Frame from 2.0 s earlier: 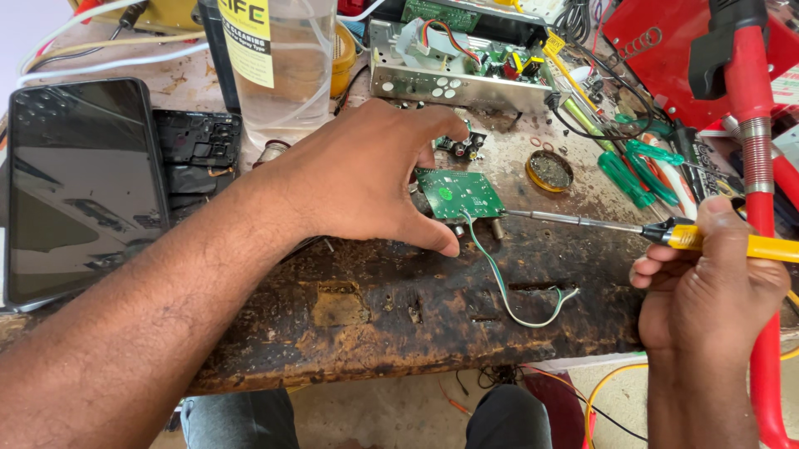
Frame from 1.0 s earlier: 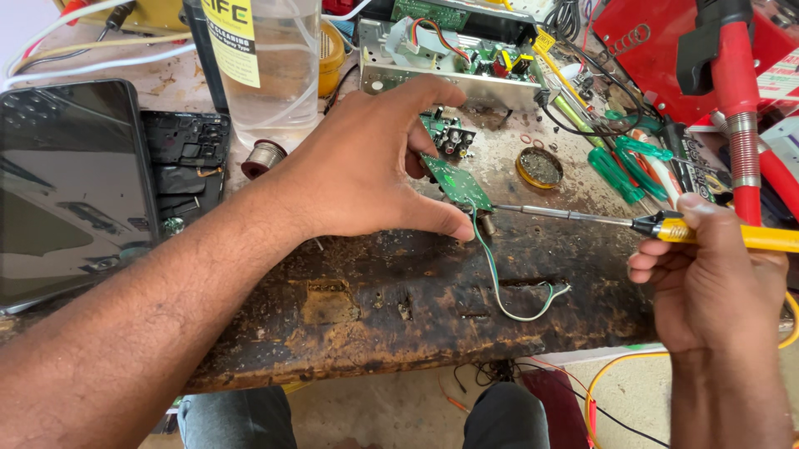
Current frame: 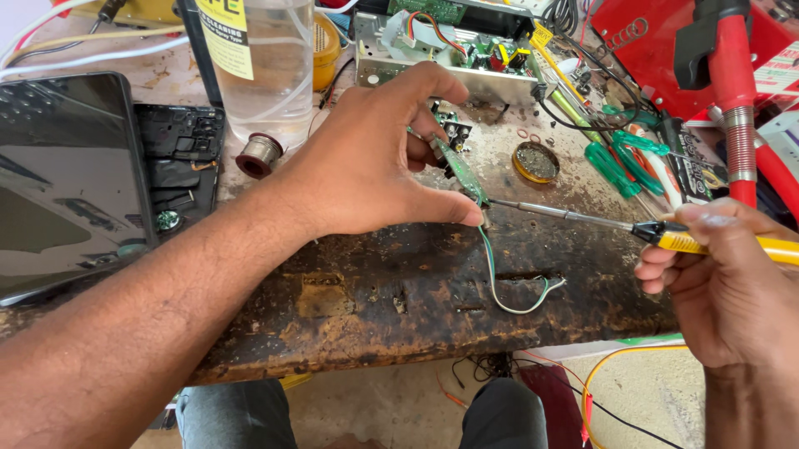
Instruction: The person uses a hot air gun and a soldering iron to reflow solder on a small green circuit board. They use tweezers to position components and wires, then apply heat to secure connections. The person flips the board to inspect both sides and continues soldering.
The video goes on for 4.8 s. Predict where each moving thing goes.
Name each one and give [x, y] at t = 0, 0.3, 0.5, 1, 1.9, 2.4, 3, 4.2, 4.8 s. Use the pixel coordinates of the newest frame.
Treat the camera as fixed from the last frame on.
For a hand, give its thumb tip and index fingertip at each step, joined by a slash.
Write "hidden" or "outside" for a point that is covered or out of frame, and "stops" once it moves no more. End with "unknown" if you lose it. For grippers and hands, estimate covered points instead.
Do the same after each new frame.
small green circuit board with wires: [459, 172] [461, 163] [464, 158] [460, 129] [408, 65] [390, 13] [385, 52] [428, 121] [427, 129]
yellow soldering iron: [664, 236] [661, 244] [659, 245] [764, 128] outside outside stops
black tweezers: hidden hidden hidden hidden [253, 193] [253, 193] hidden [653, 103] [531, 137]
left hand: [473, 222]/[457, 91] [481, 218]/[460, 95] [489, 206]/[460, 98] [477, 176]/[447, 106] [421, 84]/[401, 5] [422, 26]/outside [430, 74]/[382, 29] [439, 98]/[419, 88] [444, 99]/[422, 92]
right hand: [698, 214]/[686, 234] [698, 229]/[687, 252] [694, 233]/[679, 246] [797, 116]/outside outside [553, 101]/[559, 93] [364, 267]/[336, 225] [597, 123]/[631, 111] [506, 144]/[516, 137]

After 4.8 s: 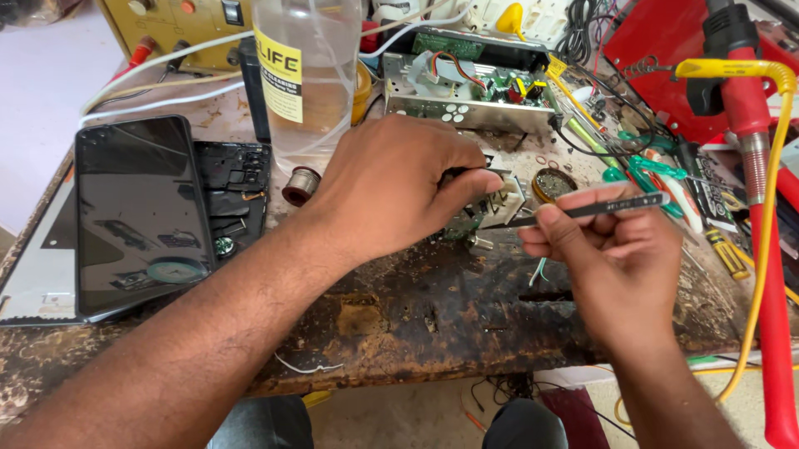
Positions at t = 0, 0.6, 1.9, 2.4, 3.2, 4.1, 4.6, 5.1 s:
small green circuit board with wires: [481, 206] [489, 218] [467, 193] [466, 197] [467, 199] [484, 201] stops
black tweezers: [577, 212] [587, 224] [584, 268] [591, 248] [587, 220] [618, 315] [637, 321] [668, 339]
left hand: [498, 183]/[475, 171] [495, 201]/[472, 194] [496, 206]/[467, 173] [492, 221]/[473, 179] [494, 222]/[477, 175] [484, 152]/[469, 133] [483, 139]/[485, 159] [475, 130]/[489, 141]
right hand: [550, 211]/[560, 205] [552, 221]/[560, 218] [555, 249]/[575, 262] [563, 234]/[586, 240] [561, 216]/[576, 218] [588, 291]/[612, 294] [606, 302]/[633, 308] [629, 314]/[654, 318]

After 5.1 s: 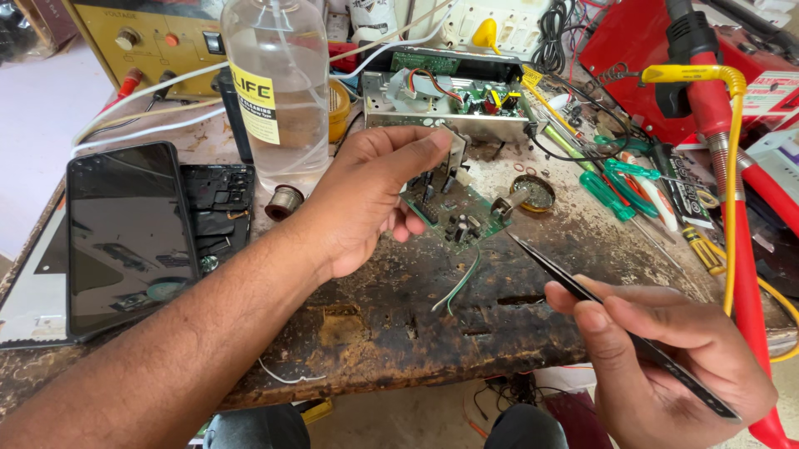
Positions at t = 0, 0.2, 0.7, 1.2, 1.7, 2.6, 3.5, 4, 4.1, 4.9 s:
small green circuit board with wires: [452, 202] [451, 203] [442, 205] [440, 199] [446, 210] [461, 212] [462, 196] [446, 195] [447, 195] [444, 187]
black tweezers: [618, 324] [626, 322] [611, 320] [606, 320] [619, 309] [626, 297] [613, 288] [584, 268] [586, 271] [588, 264]
left hand: [440, 137]/[458, 147] [440, 136]/[457, 146] [436, 139]/[447, 160] [437, 141]/[440, 169] [441, 139]/[460, 157] [450, 140]/[471, 155] [444, 114]/[460, 142] [430, 132]/[446, 153] [428, 134]/[445, 161] [425, 118]/[445, 138]
right hand: [591, 305]/[613, 307] [596, 306]/[623, 303] [573, 300]/[594, 293] [572, 298]/[605, 303] [584, 288]/[610, 290] [591, 277]/[615, 277] [596, 276]/[622, 285] [568, 257]/[587, 262] [571, 259]/[592, 262] [575, 256]/[587, 250]

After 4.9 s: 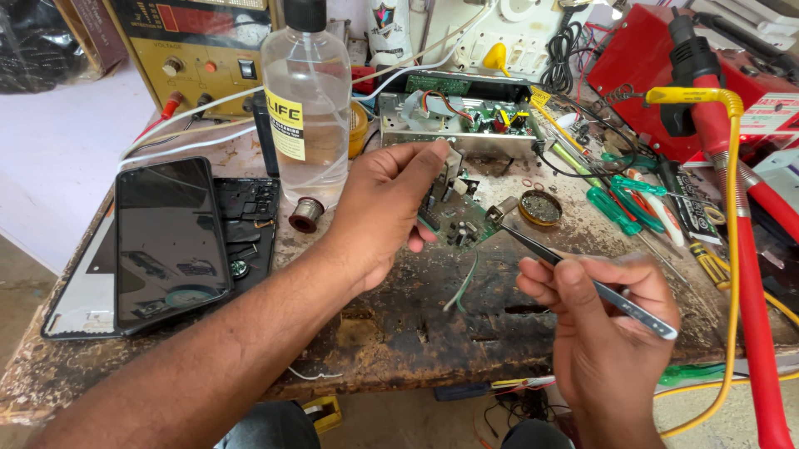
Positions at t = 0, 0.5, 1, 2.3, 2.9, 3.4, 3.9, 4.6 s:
small green circuit board with wires: [457, 210] [467, 236] [470, 237] [475, 243] [470, 221] [469, 223] [475, 223] [457, 209]
black tweezers: [587, 281] [538, 290] [547, 287] [530, 272] [532, 262] [526, 265] [555, 288] [549, 276]
left hand: [441, 150]/[458, 166] [479, 170]/[479, 159] [477, 169]/[478, 142] [483, 179]/[485, 147] [502, 288]/[489, 150] [496, 291]/[490, 162] [505, 292]/[505, 170] [486, 234]/[464, 186]
right hand: [576, 273]/[586, 268] [545, 307]/[533, 266] [538, 292]/[540, 263] [540, 282]/[524, 272] [542, 268]/[532, 269] [536, 272]/[522, 276] [543, 283]/[544, 268] [522, 261]/[534, 252]

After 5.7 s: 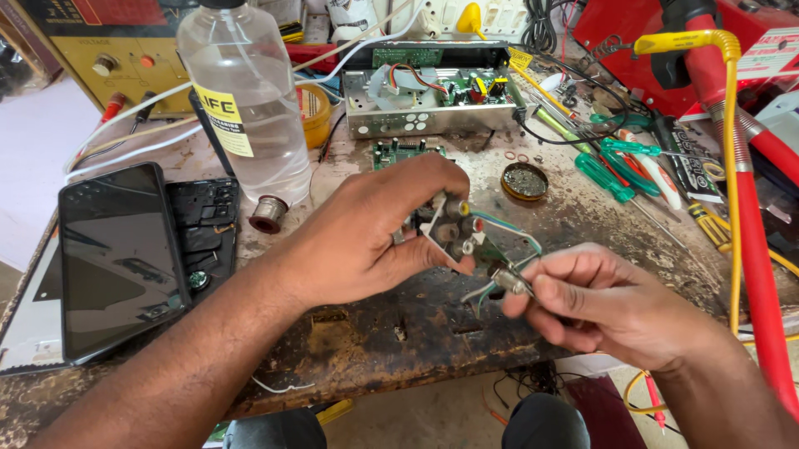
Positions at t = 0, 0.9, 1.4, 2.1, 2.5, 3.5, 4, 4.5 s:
small green circuit board with wires: [472, 243] [461, 229] [452, 212] [447, 211] [442, 205] [440, 200] [454, 196] [478, 215]
black tweezers: [531, 284] [558, 292] [523, 261] [508, 255] [501, 247] [537, 218] [548, 211] [578, 232]
left hand: [458, 255]/[457, 189] [461, 241]/[443, 191] [449, 217]/[442, 169] [434, 213]/[435, 175] [445, 211]/[438, 173] [421, 171]/[421, 162] [443, 193]/[425, 137] [455, 206]/[452, 160]
right hand: [543, 278]/[521, 297] [535, 289]/[531, 272] [507, 255]/[511, 244] [512, 270]/[519, 251] [509, 268]/[506, 245] [498, 230]/[495, 207] [494, 231]/[505, 199] [520, 223]/[534, 198]

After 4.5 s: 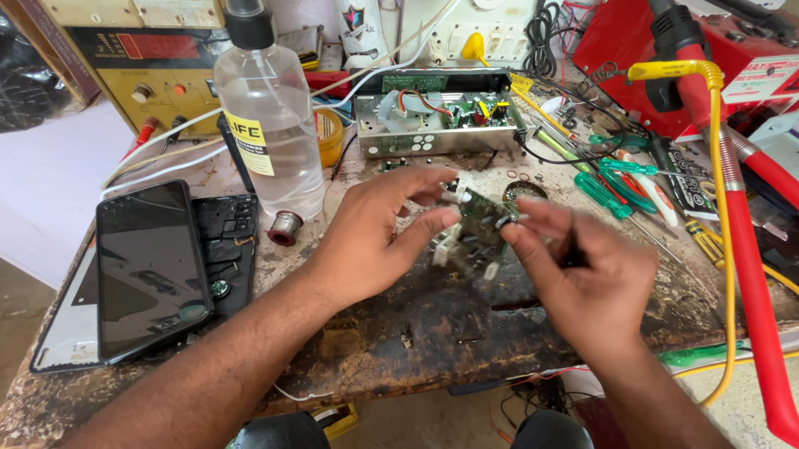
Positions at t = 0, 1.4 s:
small green circuit board with wires: [474, 227] [490, 247]
black tweezers: [568, 243] [575, 286]
left hand: [452, 219]/[450, 176] [439, 249]/[464, 206]
right hand: [514, 235]/[526, 211] [552, 293]/[549, 250]

